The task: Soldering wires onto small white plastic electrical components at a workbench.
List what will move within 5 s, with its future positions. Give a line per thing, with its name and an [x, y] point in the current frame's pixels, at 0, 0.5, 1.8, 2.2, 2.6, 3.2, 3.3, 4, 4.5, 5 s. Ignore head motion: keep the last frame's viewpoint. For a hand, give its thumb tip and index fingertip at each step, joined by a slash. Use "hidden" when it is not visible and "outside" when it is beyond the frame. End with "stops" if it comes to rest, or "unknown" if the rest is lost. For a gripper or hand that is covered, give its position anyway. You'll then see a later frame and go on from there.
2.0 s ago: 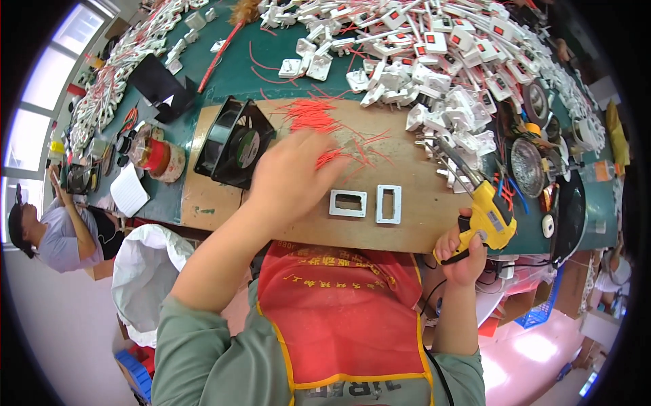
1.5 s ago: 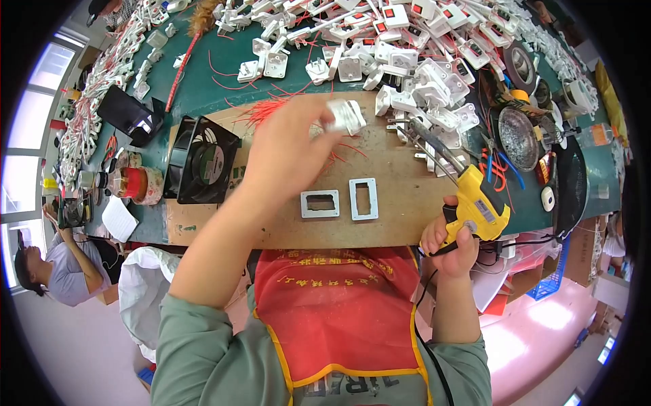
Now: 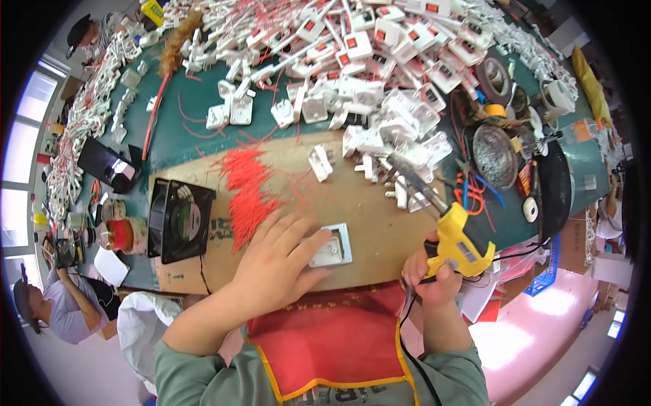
yellow soldering gun: [457, 235] [452, 224] [446, 226] [446, 227] [446, 227] [447, 224] [448, 222] [430, 165] [444, 145] [471, 165]
white switch housing with tube and red leads: hidden hidden [362, 15] [362, 9] [360, 2] outside outside [349, 263] [347, 277] [351, 274]
left hand: [319, 272]/[325, 236] [283, 57]/[272, 55] [368, 11]/[352, 15] outside/[356, 5] [365, 0]/outside outside outside [341, 285]/[345, 269] [339, 289]/[348, 275] [341, 288]/[349, 276]
right hand: [448, 273]/[427, 230] [444, 260]/[426, 220] [435, 265]/[420, 223] [434, 264]/[419, 223] [431, 265]/[420, 222] [429, 261]/[420, 220] [427, 259]/[421, 218] [386, 230]/[394, 155] [374, 203]/[392, 140] [390, 194]/[419, 143]

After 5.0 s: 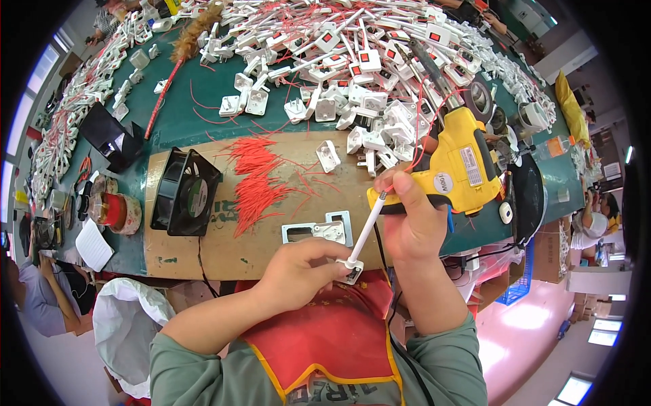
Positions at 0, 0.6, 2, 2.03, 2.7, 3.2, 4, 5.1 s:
yellow soldering gun: [460, 157] [440, 156] [445, 150] [443, 148] [425, 134] [444, 148] [448, 212] [433, 211]
white switch housing with tube and red leads: [357, 252] [347, 246] [348, 251] [348, 252] [345, 253] [330, 235] [300, 218] [300, 216]
left hand: [344, 270]/[351, 260] [331, 267]/[336, 258] [340, 265]/[341, 262] [340, 266]/[341, 261] [341, 261]/[341, 260] [328, 242]/[327, 243] [297, 220]/[294, 216] [298, 235]/[295, 232]
right hand: [397, 176]/[418, 141] [375, 187]/[401, 147] [391, 178]/[416, 146] [386, 181]/[413, 147] [378, 173]/[392, 137] [404, 171]/[409, 143] [423, 235]/[422, 204] [410, 239]/[407, 210]

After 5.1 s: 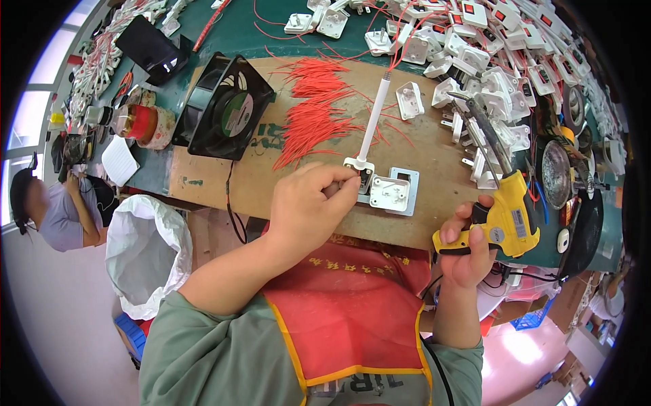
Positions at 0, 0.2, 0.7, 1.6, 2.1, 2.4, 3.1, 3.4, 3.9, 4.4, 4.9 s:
yellow soldering gun: [509, 208] [509, 209] [507, 209] [502, 250] [495, 259] [494, 262] [486, 265] [490, 267] [488, 271] stops
left hand: [352, 184]/[349, 179] [349, 183]/[346, 180] [334, 205]/[327, 204] [334, 214]/[331, 203] [357, 201]/[365, 194] [326, 202]/[348, 194] [348, 206]/[363, 197] [374, 202]/[391, 192] [377, 199]/[384, 193] stops
right hand: [475, 231]/[481, 195] [476, 231]/[482, 195] [474, 230]/[481, 196] [463, 274]/[478, 231] [456, 283]/[471, 242] [456, 282]/[471, 244] [449, 287]/[461, 246] [461, 302]/[465, 252] [474, 309]/[467, 267] [467, 308]/[466, 273] [466, 306]/[468, 278]

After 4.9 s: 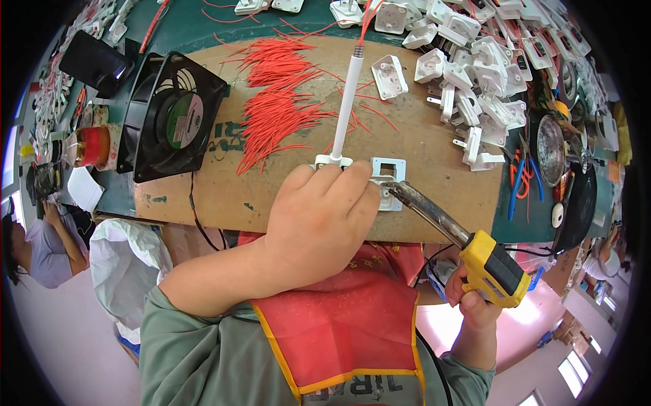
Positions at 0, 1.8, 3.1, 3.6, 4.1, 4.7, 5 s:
yellow soldering gun: [485, 261] [500, 271] [499, 275] [497, 275] [493, 275] [469, 278] [457, 278]
right hand: [465, 300]/[465, 265] [475, 316]/[473, 254] [472, 318]/[473, 249] [473, 317]/[475, 248] [467, 318]/[466, 249] [441, 319]/[439, 266] [427, 313]/[426, 294]

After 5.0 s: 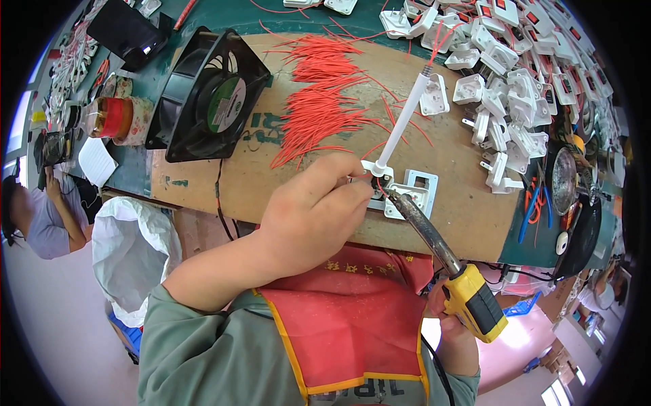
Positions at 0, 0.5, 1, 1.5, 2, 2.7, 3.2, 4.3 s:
yellow soldering gun: [468, 292] [468, 288] [468, 287] [479, 289] [482, 288] [486, 285] [485, 285] [465, 288]
left hand: [358, 197]/[366, 188] [359, 198]/[369, 190] [360, 199]/[370, 190] [359, 198]/[370, 191] [360, 198]/[370, 191] [322, 129]/[313, 118] [313, 133]/[310, 130] unknown
right hand: [437, 323]/[436, 306] [439, 320]/[438, 306] [439, 318]/[437, 304] [455, 327]/[454, 268] [457, 326]/[457, 266] [462, 325]/[461, 266] [458, 327]/[459, 266] [439, 321]/[440, 295]

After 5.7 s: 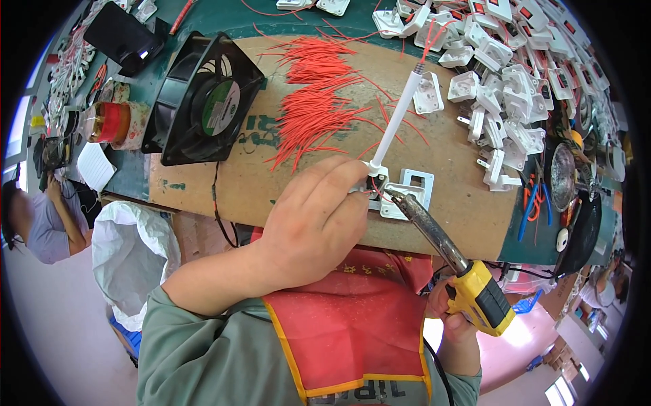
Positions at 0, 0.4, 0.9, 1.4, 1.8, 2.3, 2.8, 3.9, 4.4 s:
yellow soldering gun: [475, 288] [480, 287] [480, 288] [491, 293] [480, 307] [469, 308] stops
short red wire: [364, 191] [363, 190] [356, 190] [355, 194] [402, 208] stops
left hand: [351, 202]/[361, 198] [351, 201]/[359, 196] [350, 207]/[361, 198] [359, 217]/[369, 210] [381, 208]/[385, 202] [386, 205]/[384, 202] stops
right hand: [453, 326]/[444, 298] [458, 323]/[450, 294] [457, 325]/[451, 288] [464, 330]/[463, 275] [452, 338]/[460, 288] [443, 328]/[441, 317] [442, 325]/[441, 314] [443, 328]/[444, 311] [444, 330]/[444, 309]

